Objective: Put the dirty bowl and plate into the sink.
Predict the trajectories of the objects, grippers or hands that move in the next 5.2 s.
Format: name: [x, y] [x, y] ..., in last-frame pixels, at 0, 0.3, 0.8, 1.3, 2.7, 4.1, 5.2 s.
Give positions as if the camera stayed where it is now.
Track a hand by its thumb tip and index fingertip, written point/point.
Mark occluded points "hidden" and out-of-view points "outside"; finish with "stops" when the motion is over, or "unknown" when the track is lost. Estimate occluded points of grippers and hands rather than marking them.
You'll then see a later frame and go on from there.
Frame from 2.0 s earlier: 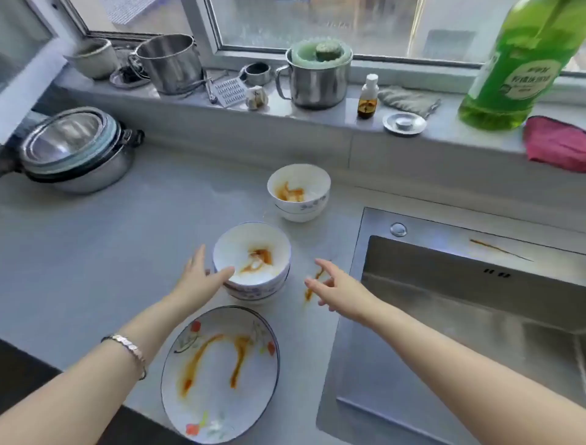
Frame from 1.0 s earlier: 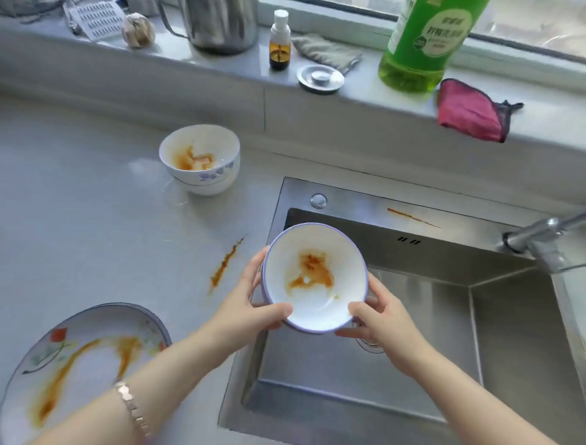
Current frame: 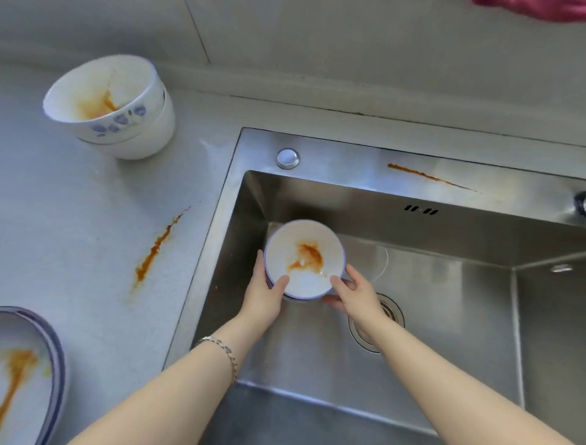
blue-rimmed white bowl: [305, 259] [292, 248] stops
small white bowl with blue flowers: [105, 98] [105, 98] [105, 98] [104, 102] [376, 266] [377, 260] [377, 260]
white plate with red flowers: [26, 376] [26, 376] [26, 376] hidden hidden [12, 415] [110, 380]
left hand: [289, 278]/[266, 249] [267, 293]/[276, 272] [54, 113]/[30, 105] [79, 137]/[70, 95] [361, 297]/[338, 275] outside [33, 388]/[69, 349]
right hand: [329, 278]/[329, 260] [313, 274]/[319, 266] [106, 102]/[164, 100] [125, 129]/[133, 93] [396, 294]/[402, 276] [102, 386]/[97, 379] outside/[447, 431]

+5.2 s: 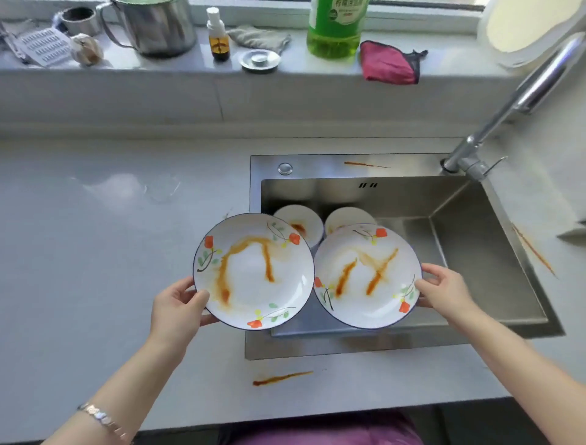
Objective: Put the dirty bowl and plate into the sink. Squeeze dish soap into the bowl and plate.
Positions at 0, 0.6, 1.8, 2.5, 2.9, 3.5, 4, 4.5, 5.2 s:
white plate with red flowers: [254, 271] [416, 259] [447, 275] [478, 245] stops
white plate with red flowers: [367, 275] [436, 253] [412, 232] stops
green dish soap pump bottle: [337, 26] [337, 26] [337, 26] [337, 26] [337, 26] [337, 4] [345, 13] [416, 260] [483, 294]
left hand: [202, 298]/[214, 276] [353, 282]/[358, 268] [398, 287]/[403, 279] [365, 210]/[365, 212] [321, 36]/[319, 42] [273, 26]/[283, 29] [300, 17]/outside [471, 256]/[427, 199] [534, 270]/[495, 234]
right hand: [416, 285]/[409, 270] [460, 272]/[455, 268] [451, 266]/[439, 264] [425, 215]/[411, 217] [409, 3]/[398, 0] outside outside [455, 250]/[463, 170] [577, 233]/[582, 168]

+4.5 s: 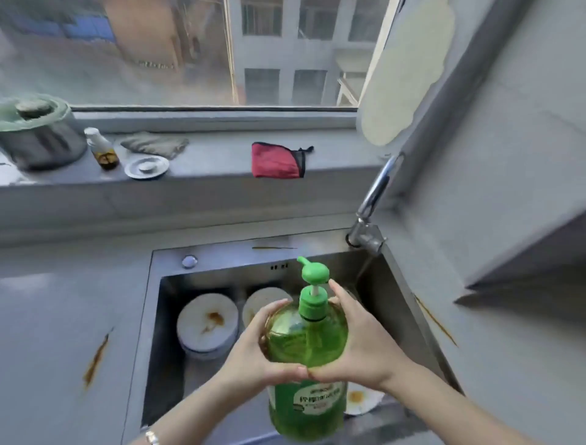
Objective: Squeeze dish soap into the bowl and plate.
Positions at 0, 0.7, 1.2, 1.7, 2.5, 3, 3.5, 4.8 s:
green dish soap pump bottle: [308, 362] [402, 380] [396, 370] [391, 365] [391, 371] outside [395, 442] [296, 386]
left hand: [315, 388]/[295, 306] [410, 367]/[380, 323] [408, 353]/[370, 325] [397, 340]/[355, 307] [396, 340]/[359, 302] [405, 414]/[379, 362] [402, 410]/[373, 358] [287, 356]/[270, 333]
right hand: [305, 378]/[324, 274] [425, 335]/[424, 264] [377, 279]/[365, 270] [369, 277]/[357, 272] [375, 270]/[367, 258] [410, 335]/[400, 323] [404, 337]/[394, 324] [278, 295]/[275, 290]

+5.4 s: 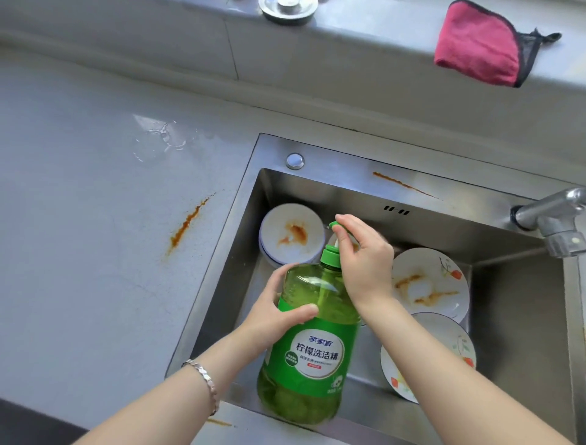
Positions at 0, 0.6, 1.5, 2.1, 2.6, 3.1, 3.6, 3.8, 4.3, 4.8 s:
blue-rimmed white bowl: [292, 234] [292, 234] [292, 234] [292, 234] [295, 240] [298, 240] [299, 240] [298, 241] [300, 261] [291, 332]
green dish soap pump bottle: [309, 339] [310, 339] [433, 344] [430, 326] [424, 326] [410, 324] [390, 311] [387, 305] [396, 311] [431, 338]
left hand: [319, 313]/[304, 267] [319, 314]/[302, 265] [317, 283]/[300, 273] [273, 260]/[261, 237] [269, 254]/[267, 228] [277, 255]/[270, 262] [289, 221]/[288, 202] [287, 210]/[287, 207] [279, 224]/[279, 230] [260, 310]/[263, 316]
right hand: [337, 227]/[337, 217] [335, 233]/[332, 222] [449, 364]/[453, 326] [439, 336]/[459, 308] [430, 339]/[451, 316] [410, 332]/[429, 308] [394, 333]/[404, 306] [389, 328]/[399, 300] [405, 329]/[419, 304] [438, 345]/[462, 321]

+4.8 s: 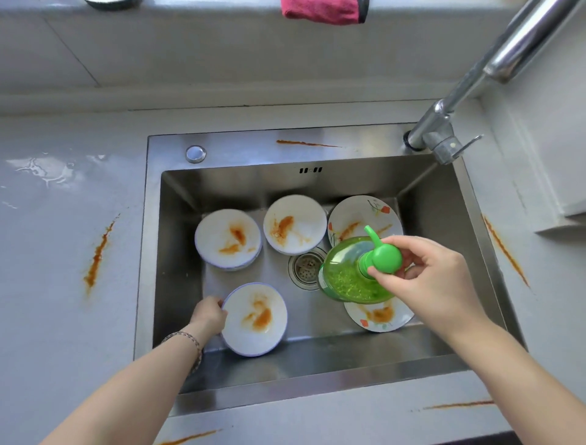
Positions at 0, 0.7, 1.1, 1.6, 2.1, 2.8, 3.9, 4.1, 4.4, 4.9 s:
blue-rimmed white bowl: [254, 319] [236, 315] stops
blue-rimmed white bowl: [228, 239] [228, 239] [228, 239] [228, 239] [228, 239] [228, 239] [259, 284] [275, 313] [270, 321] [280, 320]
small white bowl with blue flowers: [295, 224] [296, 221] [296, 222] [297, 219] [311, 302] [320, 310] stops
green dish soap pump bottle: [357, 270] [367, 242] [376, 231] [381, 231] [405, 245] [378, 250] [361, 256] [369, 267] [372, 279] [360, 282]
left hand: [219, 311]/[224, 316] [287, 226]/[270, 231] [278, 247]/[257, 234] [281, 251]/[265, 225] [279, 310]/[281, 280] [263, 291]/[256, 284] [236, 302]/[232, 283] [249, 322]/[249, 302] [248, 326]/[244, 308] [255, 331]/[252, 321]
right hand: [366, 273]/[374, 245] [376, 252]/[386, 223] [387, 243]/[398, 213] [393, 239]/[407, 211] [412, 248]/[432, 221] [389, 255]/[400, 229] [377, 259]/[386, 231] [384, 268]/[393, 240] [386, 279]/[398, 254] [377, 285]/[382, 257]

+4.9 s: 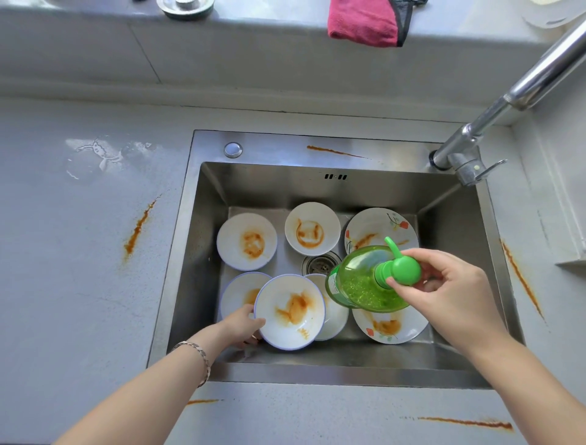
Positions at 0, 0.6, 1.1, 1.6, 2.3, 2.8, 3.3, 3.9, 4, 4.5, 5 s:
blue-rimmed white bowl: [289, 312] [275, 304] stops
green dish soap pump bottle: [369, 279] [381, 295] [371, 321] [335, 308] [334, 299] [327, 296] [259, 301] [263, 304] [271, 311] [320, 394] [322, 396]
left hand: [264, 319]/[263, 311] [363, 354]/[341, 252] [390, 338]/[345, 254] [349, 302]/[318, 239] [345, 286]/[320, 238] [341, 288]/[314, 239] [272, 284]/[251, 234] [274, 289]/[250, 237] [281, 296]/[253, 239] [328, 387]/[298, 320] [331, 380]/[302, 314]
right hand: [385, 285]/[393, 258] [378, 295]/[399, 258] [364, 226]/[369, 201] [336, 201]/[337, 187] [332, 197]/[331, 198] [326, 197]/[323, 191] [261, 196]/[259, 191] [257, 194]/[255, 186] [258, 190]/[255, 179] [309, 273]/[305, 267] [313, 272]/[311, 267]

